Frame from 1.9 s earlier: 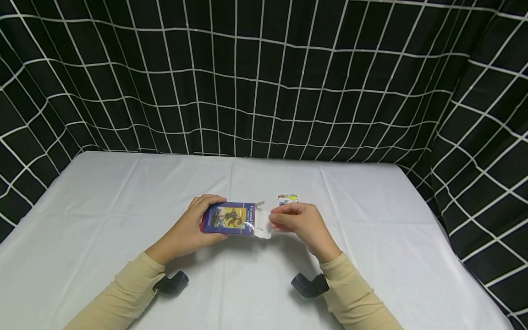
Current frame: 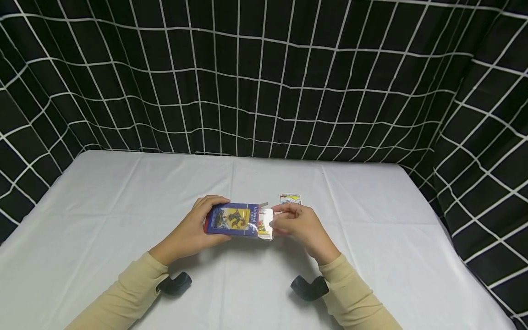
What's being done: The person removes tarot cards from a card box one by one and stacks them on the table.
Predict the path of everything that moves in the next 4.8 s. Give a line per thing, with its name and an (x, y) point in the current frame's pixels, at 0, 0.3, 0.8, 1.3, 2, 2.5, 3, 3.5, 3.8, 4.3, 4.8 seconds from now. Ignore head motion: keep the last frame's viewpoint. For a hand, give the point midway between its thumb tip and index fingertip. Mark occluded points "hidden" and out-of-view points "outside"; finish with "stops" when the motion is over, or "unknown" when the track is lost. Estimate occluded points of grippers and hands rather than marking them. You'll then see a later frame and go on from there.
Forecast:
red and yellow tarot card: (264, 223) (265, 224) (268, 225) (270, 224) (273, 223) (274, 223) (277, 224) (279, 224) (280, 225) (283, 226) (287, 227)
right hand: (282, 213) (284, 212) (287, 211) (293, 209) (298, 208) (300, 208) (303, 209) (307, 211) (309, 212) (312, 215) (317, 218)

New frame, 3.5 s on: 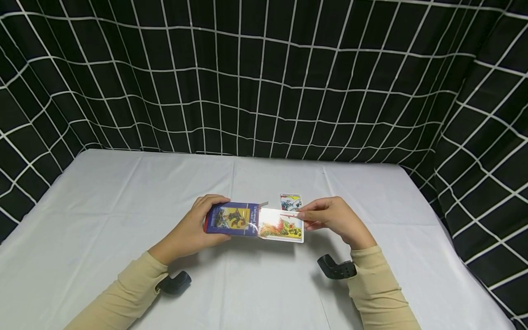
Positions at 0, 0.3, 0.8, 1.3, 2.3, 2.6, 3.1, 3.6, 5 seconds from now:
red and yellow tarot card: (280, 225) (281, 225) (284, 227) (287, 228) (294, 213) (295, 209) (295, 206) (296, 204) (292, 209)
right hand: (307, 211) (309, 212) (312, 215) (318, 218) (325, 214) (324, 212) (320, 212) (318, 214) (311, 219)

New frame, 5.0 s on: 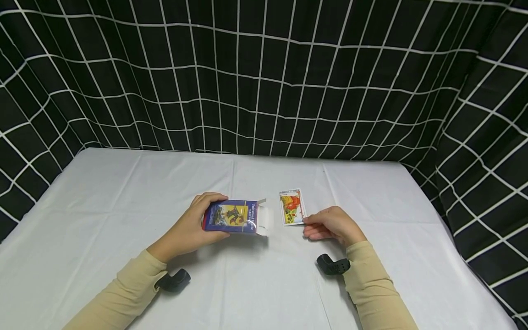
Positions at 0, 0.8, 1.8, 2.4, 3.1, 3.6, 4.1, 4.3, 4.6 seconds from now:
right hand: (312, 218) (311, 220) (314, 200) (308, 194) (302, 197) (304, 195) (305, 195) (295, 201) (287, 204)

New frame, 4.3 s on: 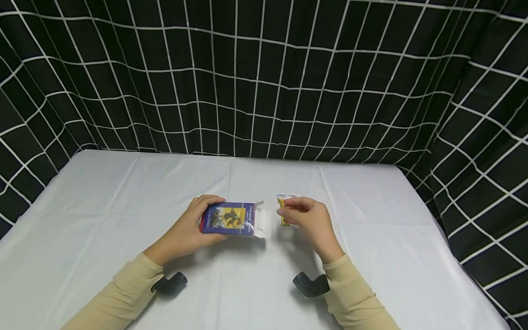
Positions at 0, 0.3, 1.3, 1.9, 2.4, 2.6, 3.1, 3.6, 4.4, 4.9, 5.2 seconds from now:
tarot card with angel and red cross: hidden hidden hidden hidden (262, 222) (263, 222) (265, 225) (269, 223) (270, 222) (273, 222) (274, 224)
right hand: (292, 202) (283, 206) (273, 216) (270, 217) (279, 212) (281, 212) (283, 210) (291, 207) (296, 206) (301, 207) (302, 211)

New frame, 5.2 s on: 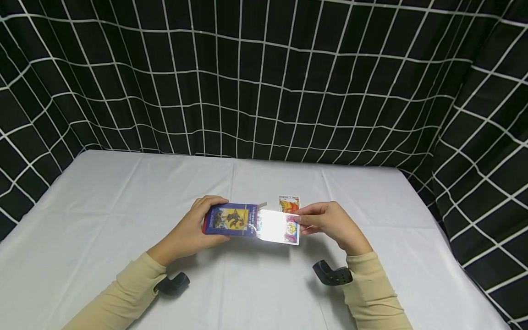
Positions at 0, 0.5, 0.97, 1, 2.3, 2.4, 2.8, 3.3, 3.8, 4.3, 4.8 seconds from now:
tarot card with angel and red cross: (276, 225) (284, 225) (289, 216) (290, 215) (295, 207) (295, 207) (292, 207) (293, 211) (294, 212) (294, 212) (295, 206)
right hand: (304, 213) (313, 213) (318, 211) (318, 211) (313, 214) (311, 214) (309, 215) (310, 222) (310, 224) (311, 225) (311, 221)

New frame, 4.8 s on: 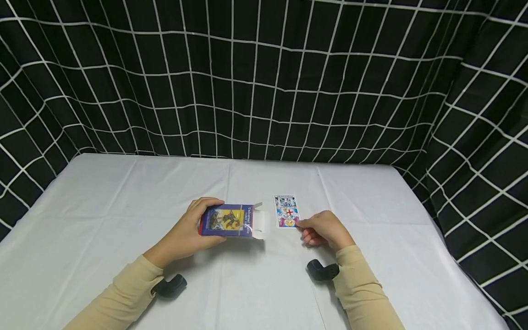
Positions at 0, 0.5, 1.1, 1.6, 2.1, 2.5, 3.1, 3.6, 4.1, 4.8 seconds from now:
right hand: (307, 220) (302, 202) (284, 209) (275, 214) (270, 216) (271, 216) (282, 209) (287, 208) (295, 208) (301, 210)

